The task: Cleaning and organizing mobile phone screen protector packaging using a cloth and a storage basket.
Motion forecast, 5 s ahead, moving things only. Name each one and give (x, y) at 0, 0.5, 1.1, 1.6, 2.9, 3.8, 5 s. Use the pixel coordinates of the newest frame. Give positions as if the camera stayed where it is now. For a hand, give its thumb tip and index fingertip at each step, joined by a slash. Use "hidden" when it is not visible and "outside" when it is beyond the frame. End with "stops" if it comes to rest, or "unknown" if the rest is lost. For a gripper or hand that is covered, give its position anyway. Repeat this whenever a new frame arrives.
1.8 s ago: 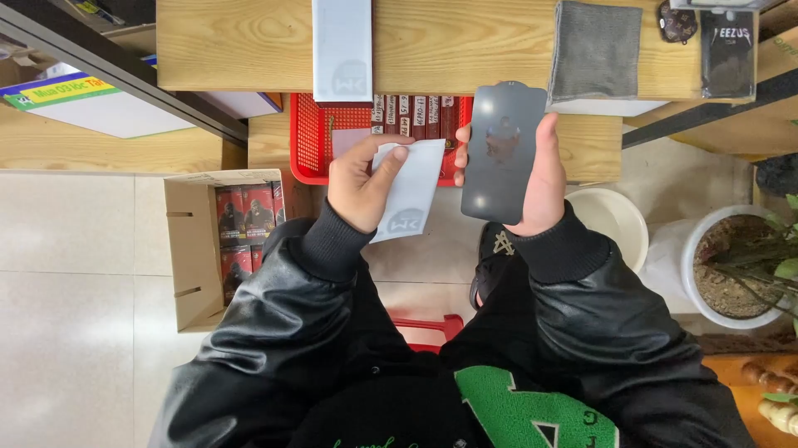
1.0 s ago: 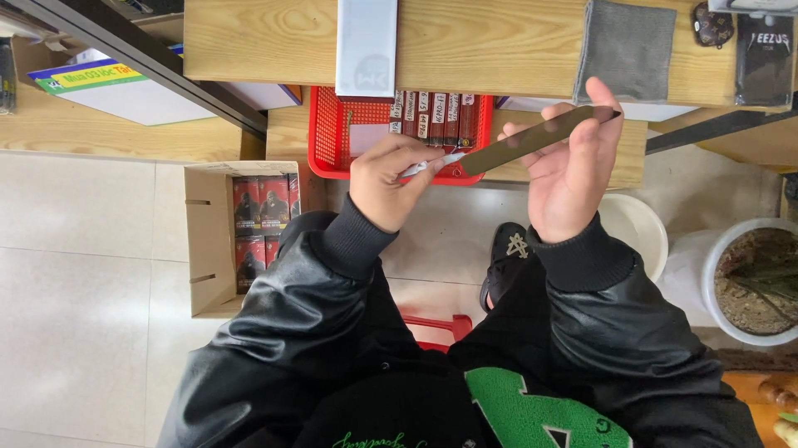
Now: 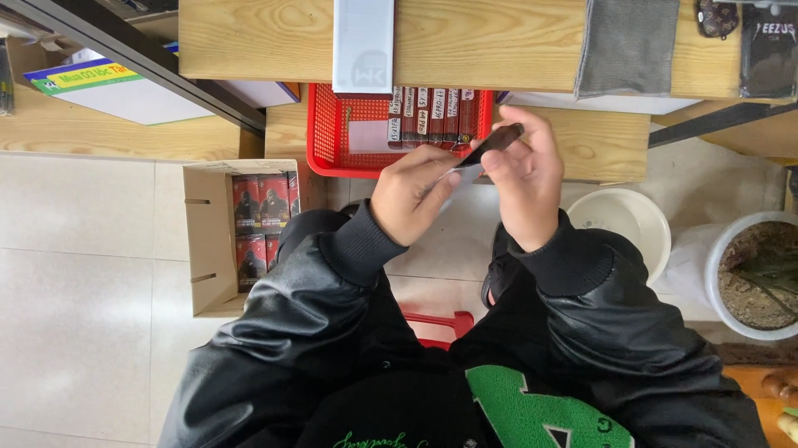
single white paper sleeve: (459, 183) (438, 203) (439, 208) (447, 194) (422, 172) (438, 201) (358, 25)
left hand: (455, 169)/(467, 163) (431, 153)/(447, 163) (437, 149)/(456, 149) (463, 179)/(460, 157) (408, 124)/(415, 132) (439, 140)/(439, 162) (371, 48)/(353, 30)
right hand: (490, 149)/(510, 110) (452, 178)/(463, 131) (458, 180)/(460, 159) (463, 165)/(468, 150) (404, 220)/(401, 234) (455, 150)/(452, 170) (448, 157)/(445, 168)

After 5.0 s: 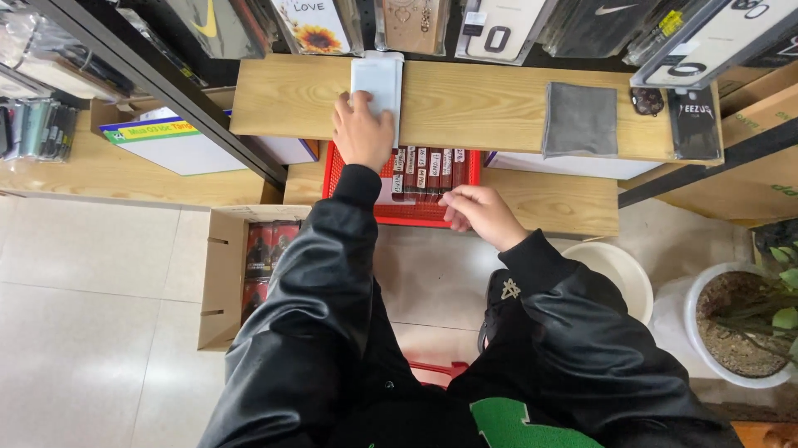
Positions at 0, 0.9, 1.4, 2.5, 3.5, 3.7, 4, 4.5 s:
stack of white sleeves: (375, 105) (362, 81) (472, 102) (474, 99) (432, 164) (428, 157) (434, 164) (433, 154)
left hand: (385, 115)/(371, 103) (378, 118)/(354, 97) (462, 131)/(433, 82) (473, 131)/(448, 88) (438, 156)/(470, 142) (437, 164)/(471, 150) (428, 169)/(452, 159) (435, 160)/(453, 151)
right hand: (444, 196)/(441, 207) (457, 131)/(455, 139) (473, 120)/(471, 109) (475, 112)/(493, 87) (455, 186)/(440, 189) (453, 194)/(439, 211) (437, 206)/(433, 219) (440, 192)/(430, 213)

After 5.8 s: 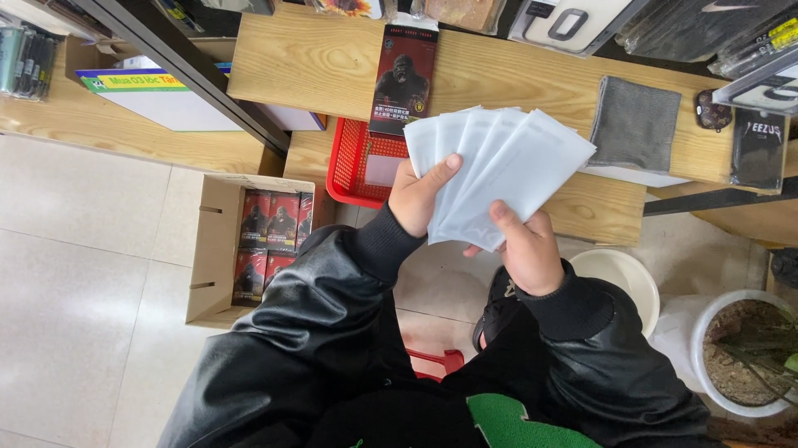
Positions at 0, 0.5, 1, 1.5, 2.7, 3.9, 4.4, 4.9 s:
stack of white sleeves: (494, 174) (497, 173) (508, 164) (521, 104) (483, 110) (533, 166) (629, 148) (553, 180)
red and black gorilla screen protector box: (403, 81) (403, 81) (403, 81) (403, 81) (403, 81) (480, 197) (464, 186) (471, 191)
left hand: (463, 149)/(474, 142) (447, 148)/(466, 137) (461, 165)/(463, 133) (506, 115)/(503, 90) (528, 141)/(467, 80) (482, 200)/(491, 130) (447, 191)/(466, 150) (456, 191)/(468, 158)
right hand: (495, 194)/(476, 208) (501, 191)/(481, 205) (498, 190)/(489, 198) (502, 127)/(518, 109) (483, 150)/(500, 141) (513, 181)/(515, 158) (591, 164)/(603, 119) (519, 187)/(526, 170)

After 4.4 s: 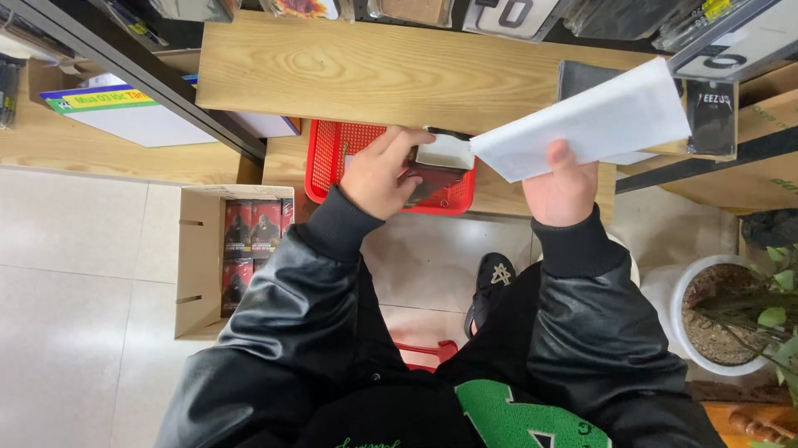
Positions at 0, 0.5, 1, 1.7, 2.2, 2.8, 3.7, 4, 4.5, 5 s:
stack of white sleeves: (583, 124) (516, 161) (490, 153) (460, 143) hidden hidden hidden hidden hidden hidden
red and black gorilla screen protector box: (433, 174) (439, 179) (448, 182) (449, 184) (453, 219) (450, 226) (459, 175) (417, 173) (366, 159) (410, 175)
gray cleaning cloth: (589, 80) (589, 80) (589, 80) (589, 80) (589, 80) (589, 80) (589, 80) (589, 80) (587, 141) (420, 207)
left hand: (420, 182)/(433, 140) (427, 181)/(435, 147) (438, 183)/(442, 150) (440, 174)/(404, 105) (447, 183)/(416, 138) (433, 174)/(444, 161) (486, 210)/(455, 133) (428, 164)/(403, 101) (332, 124)/(378, 94) (362, 135)/(399, 98)
right hand: (550, 143)/(558, 100) (485, 171)/(490, 154) (477, 171)/(498, 124) (486, 160)/(516, 125) (491, 163)/(509, 143) (486, 173)/(481, 164) (470, 157)/(479, 151) (589, 110)/(579, 114) (600, 127)/(610, 137) (381, 277)/(386, 219)

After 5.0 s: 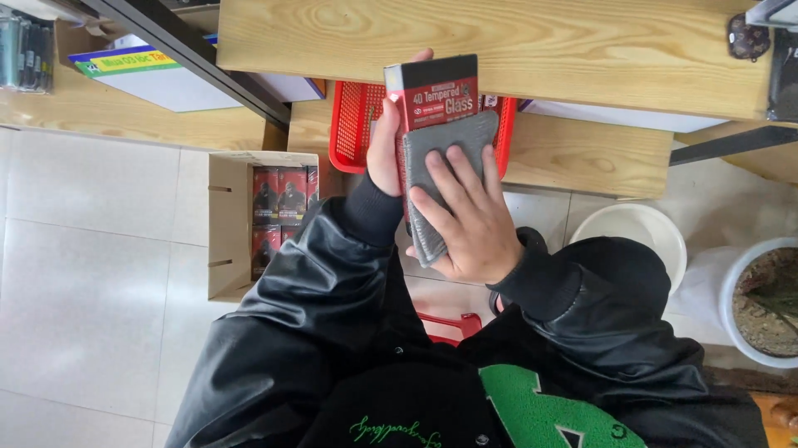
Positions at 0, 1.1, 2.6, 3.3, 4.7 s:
red and black gorilla screen protector box: (439, 143) (454, 162) (482, 208) (460, 171) (519, 199)
gray cleaning cloth: (449, 180) (466, 162) (532, 179) (498, 174) (562, 101)
left hand: (387, 98)/(430, 55) (426, 117)/(463, 83) (504, 240)/(502, 176) (455, 148)/(466, 105) (504, 184)/(506, 127)
right hand: (404, 253)/(411, 192) (430, 248)/(425, 174) (527, 241)/(506, 193) (518, 231)/(474, 161) (612, 105)/(575, 60)

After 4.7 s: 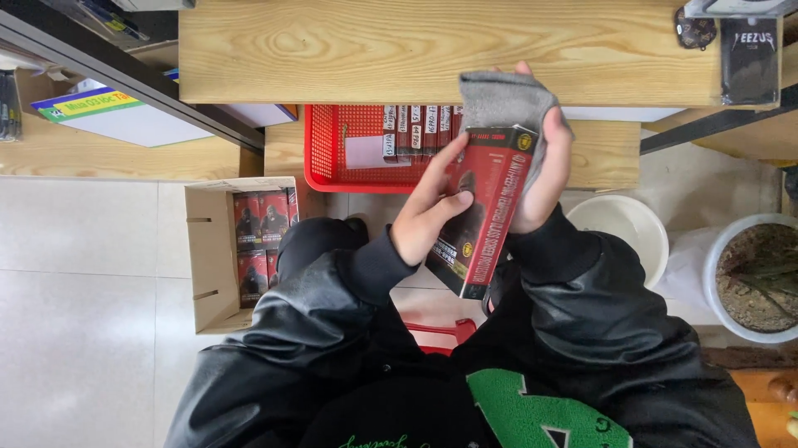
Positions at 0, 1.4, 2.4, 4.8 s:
red and black gorilla screen protector box: (484, 208) (391, 124) (236, 273) (254, 277)
gray cleaning cloth: (511, 109) (409, 170) (496, 216) hidden
left hand: (468, 194)/(465, 137) (382, 131)/(377, 96) (235, 284)/(229, 285) (265, 246)/(252, 258)
right hand: (559, 111)/(520, 69) (386, 215)/(372, 169) (519, 192)/(502, 184) unknown

